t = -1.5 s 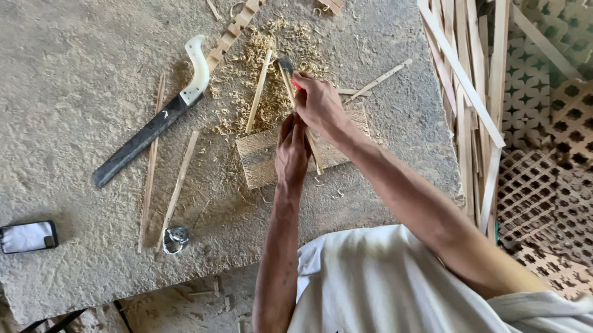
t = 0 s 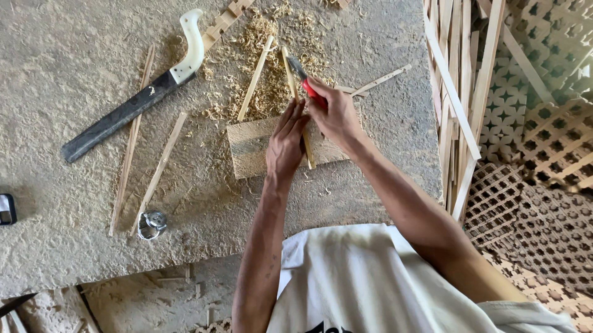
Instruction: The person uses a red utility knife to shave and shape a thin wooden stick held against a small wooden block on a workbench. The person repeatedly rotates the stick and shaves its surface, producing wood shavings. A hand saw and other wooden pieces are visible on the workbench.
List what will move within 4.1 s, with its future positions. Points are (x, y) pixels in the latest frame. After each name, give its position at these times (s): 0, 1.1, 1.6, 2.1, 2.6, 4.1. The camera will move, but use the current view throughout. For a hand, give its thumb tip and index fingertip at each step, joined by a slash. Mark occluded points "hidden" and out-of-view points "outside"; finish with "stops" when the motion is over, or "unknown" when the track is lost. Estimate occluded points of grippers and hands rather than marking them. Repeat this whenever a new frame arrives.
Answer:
red utility knife: (307, 86) (298, 78) (302, 85) (305, 87) (303, 84) (301, 77)
left hand: (305, 124)/(310, 117) (308, 124)/(312, 117) (312, 125)/(303, 109) (302, 124)/(295, 103) stops
right hand: (312, 103)/(309, 83) (303, 95)/(297, 77) (310, 102)/(303, 85) (313, 101)/(305, 85) (310, 99)/(303, 84) (307, 94)/(299, 78)

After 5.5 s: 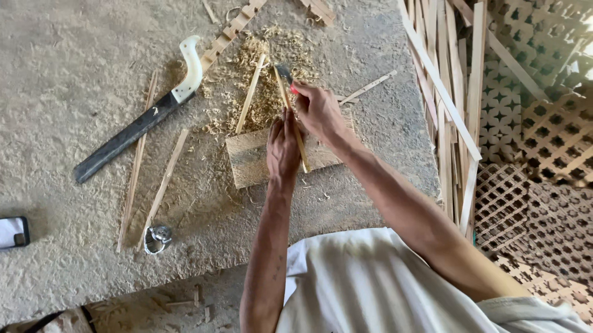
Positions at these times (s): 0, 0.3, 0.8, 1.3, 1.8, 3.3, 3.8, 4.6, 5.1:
red utility knife: (294, 88) (293, 88) (291, 87) (291, 87) (288, 81) (310, 119) stops
left hand: (303, 126)/(290, 110) (306, 126)/(292, 110) (294, 127)/(287, 115) (296, 130)/(287, 114) (296, 124)/(289, 111) (295, 124)/(285, 111) (300, 127)/(296, 125) stops
right hand: (301, 102)/(291, 90) (299, 103)/(292, 90) (298, 100)/(289, 89) (298, 100)/(292, 90) (294, 92)/(287, 83) (318, 146)/(318, 119) (317, 136)/(315, 116) (318, 135)/(313, 115) (313, 133)/(310, 113)

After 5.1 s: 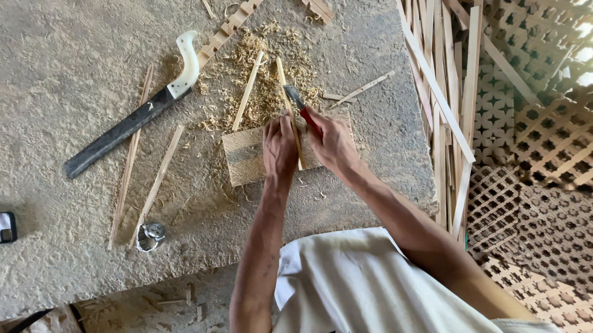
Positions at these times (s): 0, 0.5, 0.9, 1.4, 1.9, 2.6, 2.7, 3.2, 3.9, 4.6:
red utility knife: (305, 112) (304, 112) (297, 96) (302, 114) (304, 108) (302, 102) (301, 99) (303, 107) stops
right hand: (310, 130)/(306, 110) (311, 132)/(307, 110) (302, 113)/(299, 93) (312, 134)/(308, 112) (313, 128)/(309, 108) (309, 121)/(306, 102) (306, 117)/(304, 97) (310, 125)/(306, 104) stops

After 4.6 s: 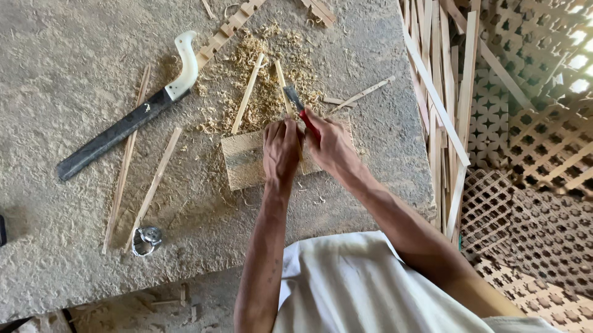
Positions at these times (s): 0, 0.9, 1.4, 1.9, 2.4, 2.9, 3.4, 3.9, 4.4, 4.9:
red utility knife: (303, 114) (302, 109) (301, 109) (297, 98) (300, 107) (299, 100) (302, 107) stops
right hand: (309, 133)/(308, 111) (308, 128)/(305, 108) (307, 130)/(304, 107) (302, 114)/(300, 93) (306, 124)/(305, 105) (303, 115)/(303, 96) (308, 125)/(307, 106) (306, 124)/(306, 106) (307, 127)/(306, 106) (307, 120)/(305, 102)

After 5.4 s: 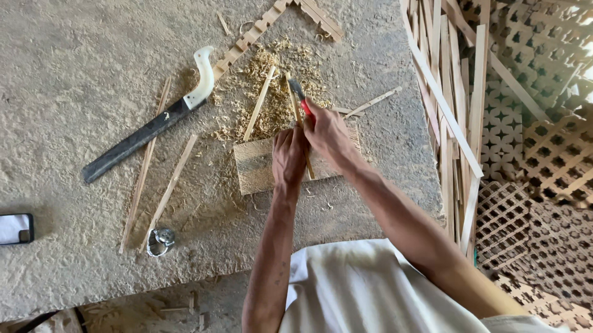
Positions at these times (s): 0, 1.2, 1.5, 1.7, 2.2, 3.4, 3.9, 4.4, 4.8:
red utility knife: (305, 105) (306, 103) (307, 106) (302, 95) (312, 112) (314, 124) (313, 122) (312, 122) (308, 120)
right hand: (308, 120)/(307, 101) (309, 116)/(309, 99) (310, 122)/(310, 104) (304, 109)/(305, 93) (319, 132)/(315, 110) (318, 142)/(317, 121) (317, 142)/(313, 121) (318, 142)/(314, 119) (312, 141)/(307, 119)

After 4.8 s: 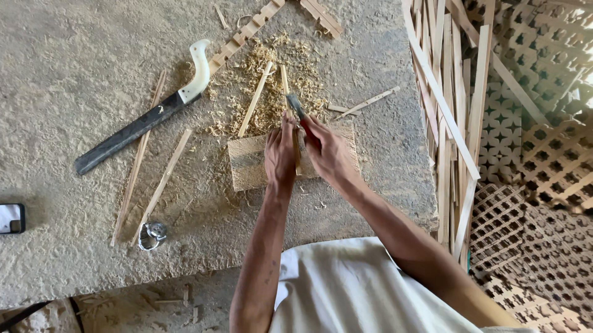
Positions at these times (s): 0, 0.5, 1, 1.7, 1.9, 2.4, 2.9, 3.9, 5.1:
red utility knife: (304, 120) (305, 123) (307, 122) (308, 123) (304, 118) (299, 108) (300, 114) (307, 123) (305, 107)
left hand: (299, 132)/(293, 125) (296, 131)/(290, 119) (296, 132)/(288, 116) (299, 130)/(290, 118) (298, 130)/(292, 123) (297, 131)/(292, 126) (296, 130)/(291, 130) (299, 133)/(296, 130) (299, 135)/(295, 137)
right hand: (307, 141)/(303, 118) (308, 144)/(305, 121) (309, 139)/(306, 118) (310, 143)/(308, 122) (306, 136)/(305, 115) (305, 127)/(303, 105) (305, 133)/(303, 115) (311, 142)/(308, 120) (308, 126)/(305, 103)

